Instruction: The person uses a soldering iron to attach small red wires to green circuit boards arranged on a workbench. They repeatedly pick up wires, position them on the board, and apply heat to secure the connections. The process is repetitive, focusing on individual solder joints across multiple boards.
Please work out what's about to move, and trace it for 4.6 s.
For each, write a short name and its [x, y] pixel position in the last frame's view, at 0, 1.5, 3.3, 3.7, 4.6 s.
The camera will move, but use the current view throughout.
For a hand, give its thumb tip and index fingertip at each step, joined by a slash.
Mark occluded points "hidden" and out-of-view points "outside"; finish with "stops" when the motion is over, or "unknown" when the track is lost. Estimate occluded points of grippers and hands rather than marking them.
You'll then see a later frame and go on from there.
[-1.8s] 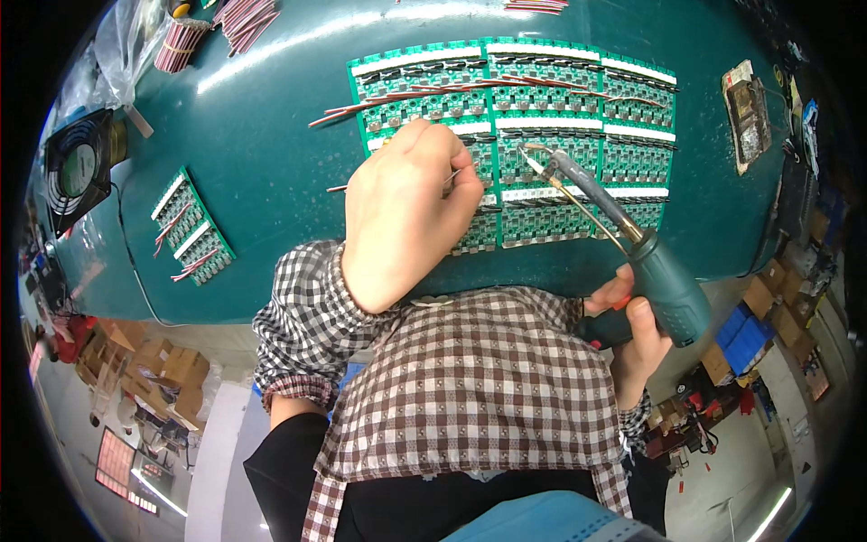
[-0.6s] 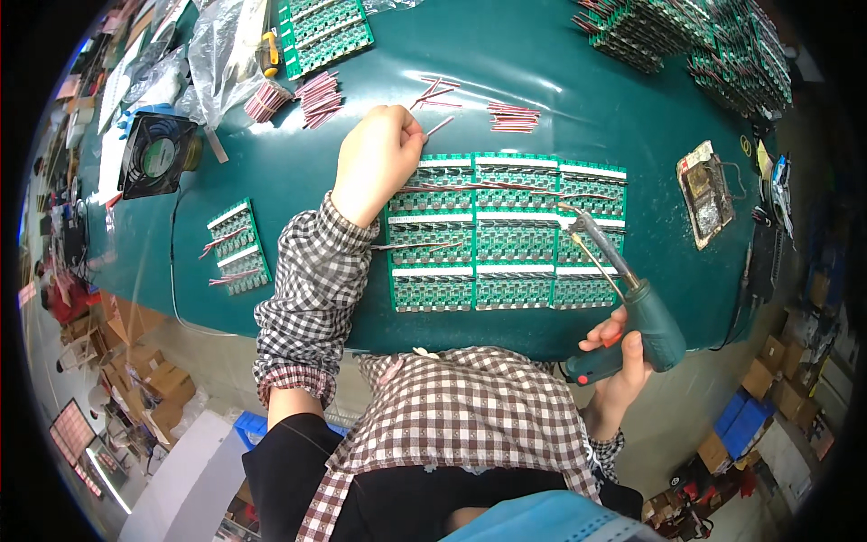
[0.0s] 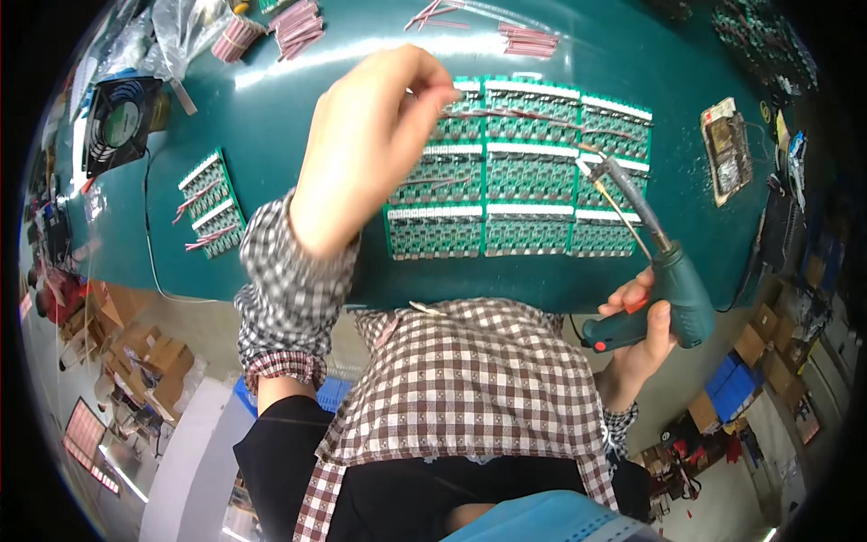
green soldering gun: [668, 255] [629, 265] [598, 260] stops
short red and white wire: [442, 89] [476, 178] [475, 180] [475, 180] hidden
left hand: [440, 96]/[434, 87] [472, 176]/[471, 173] stops
right hand: [663, 302]/[645, 270] [616, 314]/[610, 284] [583, 305]/[591, 278] stops

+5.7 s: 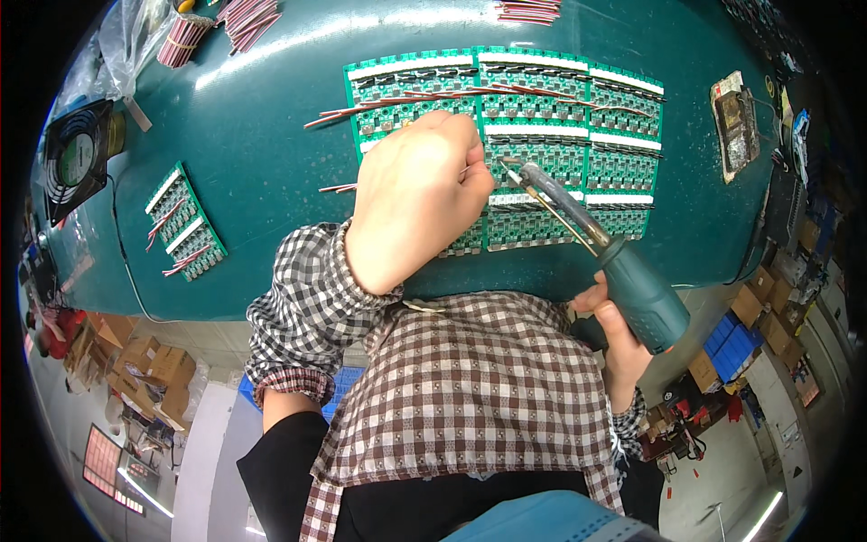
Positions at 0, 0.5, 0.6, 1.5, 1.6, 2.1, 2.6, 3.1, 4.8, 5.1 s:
green soldering gun: [614, 251] [611, 252] [611, 253] [605, 250] [604, 250] [603, 250] [626, 256] [773, 232] [607, 267] [607, 268]
right hand: [596, 302]/[602, 273] [591, 304]/[600, 276] [590, 305]/[598, 277] [586, 305]/[596, 278] [585, 304]/[595, 277] [588, 303]/[596, 275] [609, 307]/[612, 279] [758, 260]/[759, 253] [573, 319]/[602, 279] [573, 320]/[604, 280]

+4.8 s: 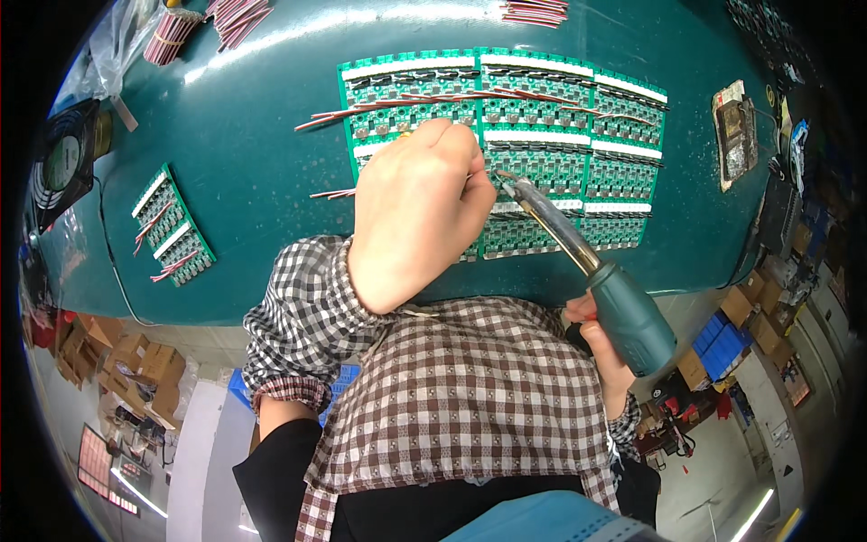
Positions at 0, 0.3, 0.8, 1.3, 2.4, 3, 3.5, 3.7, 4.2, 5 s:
green soldering gun: [603, 275] [603, 276] [596, 274] [601, 276] [727, 294] [717, 272] [621, 281] [610, 280] [600, 279] [594, 278]
short red and white wire: hidden [471, 175] [469, 177] hidden [453, 183] [470, 176] [484, 170] stops
right hand: [568, 326]/[597, 286] [568, 328]/[599, 287] [564, 325]/[593, 288] [565, 326]/[595, 289] [704, 337]/[705, 304] [709, 305]/[695, 276] [604, 326]/[605, 289] [588, 329]/[594, 292] [565, 329]/[593, 281] [564, 323]/[587, 283]

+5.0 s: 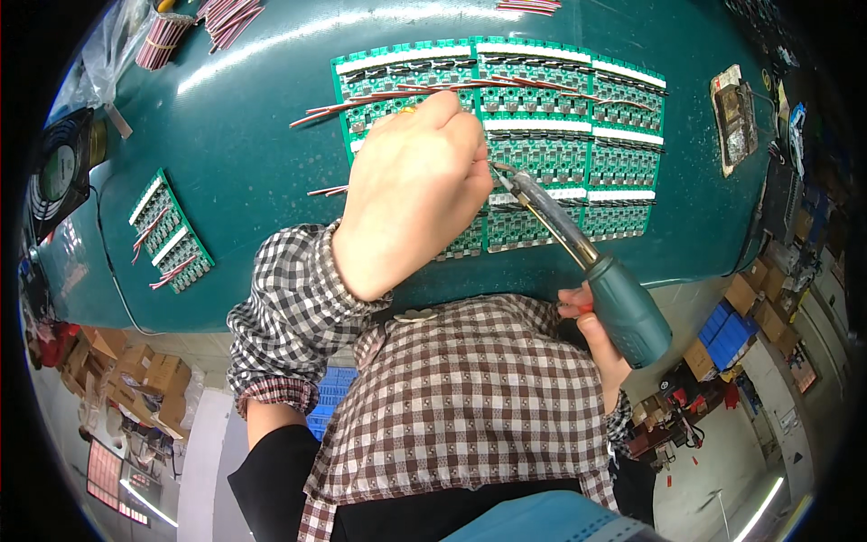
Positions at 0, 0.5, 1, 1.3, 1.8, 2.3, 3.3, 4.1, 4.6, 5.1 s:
green soldering gun: [601, 268] [605, 271] [608, 271] [641, 265] [661, 265] [711, 274] [666, 272] [660, 261] [638, 260] [622, 261]
short red and white wire: [484, 161] [483, 161] [484, 161] [475, 161] [470, 161] [446, 166] [563, 185] [479, 163] [485, 162] hidden
left hand: [469, 157]/[466, 153] [468, 158]/[468, 154] [468, 158]/[468, 153] [465, 158]/[467, 155] [457, 160]/[461, 156] [457, 162]/[454, 158] [552, 181]/[565, 174] [463, 173]/[466, 158] stops
right hand: [573, 316]/[595, 274] [567, 322]/[604, 272] [575, 321]/[606, 272] [619, 313]/[616, 279] [655, 308]/[633, 274] [704, 311]/[690, 280] [661, 325]/[629, 289] [658, 313]/[634, 271] [631, 314]/[617, 274] [616, 314]/[604, 278]

